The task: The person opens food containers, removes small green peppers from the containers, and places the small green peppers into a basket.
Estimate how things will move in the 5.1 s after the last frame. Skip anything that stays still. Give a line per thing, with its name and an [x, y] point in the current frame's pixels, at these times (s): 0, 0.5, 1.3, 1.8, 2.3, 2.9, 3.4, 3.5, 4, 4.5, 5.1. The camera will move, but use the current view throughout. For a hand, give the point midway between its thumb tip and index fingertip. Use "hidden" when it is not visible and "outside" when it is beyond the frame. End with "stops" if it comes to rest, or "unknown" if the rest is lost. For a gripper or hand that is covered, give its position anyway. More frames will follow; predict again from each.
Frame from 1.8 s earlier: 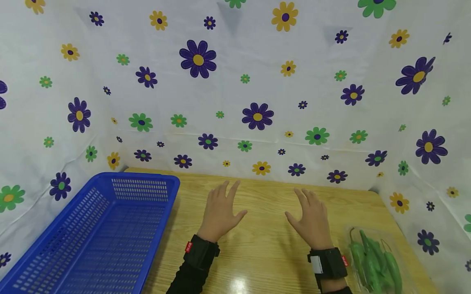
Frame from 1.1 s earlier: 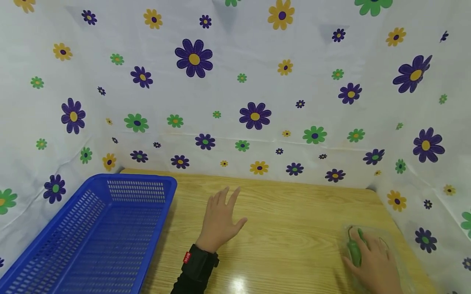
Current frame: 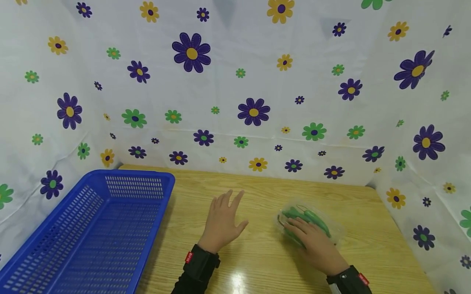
clear plastic clamshell container of green peppers: [311, 225] [277, 220] [262, 218] stops
left hand: [238, 202] [245, 220] [232, 221] [231, 230] [231, 232] [232, 232] [226, 232] stops
right hand: [281, 229] [261, 229] [273, 228] [263, 228] [236, 233] [229, 228] stops

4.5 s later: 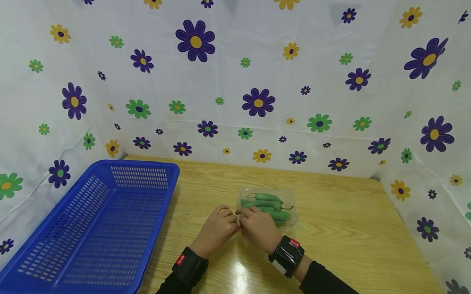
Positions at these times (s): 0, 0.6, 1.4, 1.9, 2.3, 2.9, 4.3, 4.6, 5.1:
clear plastic clamshell container of green peppers: [266, 209] [267, 209] [266, 209] [266, 209] [266, 208] [255, 208] [248, 205] stops
left hand: [231, 223] [228, 224] [227, 223] [231, 221] [231, 221] [222, 217] [232, 221] stops
right hand: [233, 219] [232, 220] [231, 219] [229, 220] [244, 223] [268, 224] [257, 221] [256, 221] [262, 220]

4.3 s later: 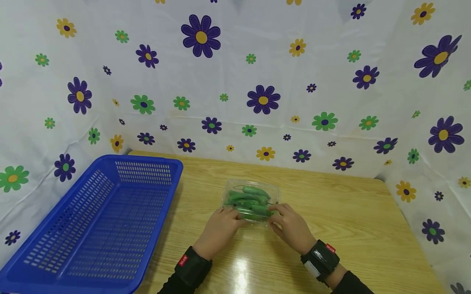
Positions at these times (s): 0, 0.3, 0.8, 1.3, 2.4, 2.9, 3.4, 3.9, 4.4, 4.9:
clear plastic clamshell container of green peppers: [251, 203] [250, 202] [251, 202] [250, 202] [249, 201] [250, 202] [251, 201] [252, 201] [255, 206] [257, 215]
left hand: [235, 219] [229, 217] [231, 217] [232, 216] [230, 214] [228, 213] [223, 212] [225, 214] [230, 221] [230, 232]
right hand: [260, 219] [259, 219] [265, 218] [265, 218] [263, 215] [269, 200] [269, 199] [257, 217] [262, 224] [265, 236]

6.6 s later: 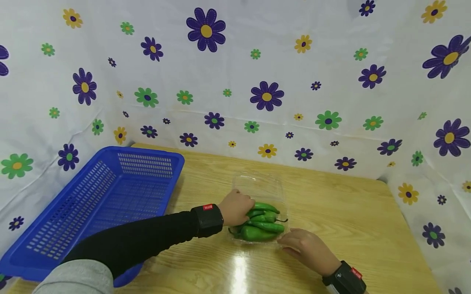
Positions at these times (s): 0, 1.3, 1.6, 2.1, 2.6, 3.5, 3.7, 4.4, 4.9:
slender curved green pepper: [253, 213] [257, 213] [257, 213] [258, 213] [259, 204] [234, 176] [220, 168] [177, 156] [159, 156]
left hand: [242, 210] [252, 211] [252, 213] [253, 214] [254, 205] [231, 179] [217, 171] [176, 160] [160, 159]

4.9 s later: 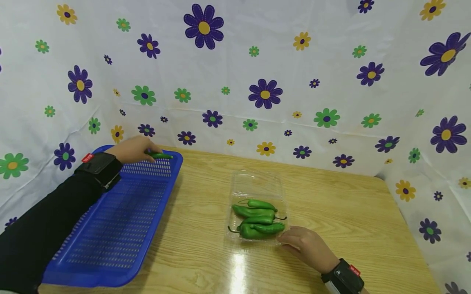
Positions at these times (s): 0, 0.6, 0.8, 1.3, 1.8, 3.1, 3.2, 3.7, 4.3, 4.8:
slender curved green pepper: [157, 155] [151, 166] [153, 168] [153, 172] [150, 176] [150, 178] [150, 178] [150, 178] [147, 182] [147, 182]
left hand: [158, 158] [153, 168] [153, 169] [153, 173] [151, 176] [148, 177] stops

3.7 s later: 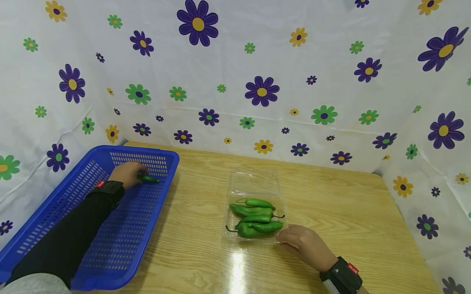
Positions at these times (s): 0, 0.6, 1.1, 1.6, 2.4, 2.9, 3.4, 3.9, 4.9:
left hand: [144, 176] [143, 178] [143, 176] [159, 171] [226, 190] [255, 211] [266, 224] [263, 223] [260, 220]

